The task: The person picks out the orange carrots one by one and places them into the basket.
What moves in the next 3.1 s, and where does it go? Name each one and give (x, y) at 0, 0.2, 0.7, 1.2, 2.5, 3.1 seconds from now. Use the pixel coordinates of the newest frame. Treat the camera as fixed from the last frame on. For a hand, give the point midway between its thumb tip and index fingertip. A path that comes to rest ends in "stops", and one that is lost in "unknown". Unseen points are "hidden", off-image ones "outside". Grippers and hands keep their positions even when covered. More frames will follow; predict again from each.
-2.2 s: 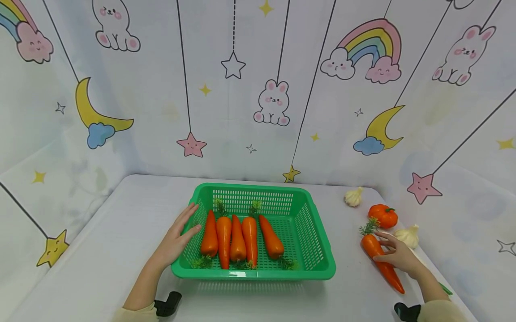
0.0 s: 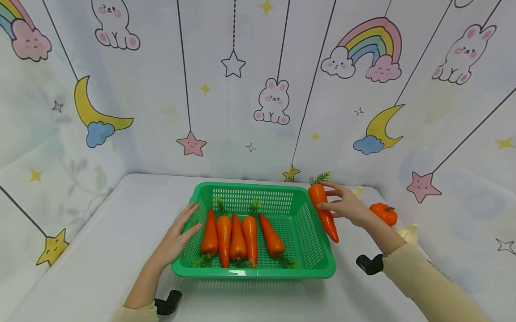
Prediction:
orange carrot with green leaves: (324, 210) (314, 208) (295, 208) (285, 217) (278, 233) (278, 236)
right hand: (322, 194) (311, 192) (290, 197) (278, 206) (273, 220) unknown

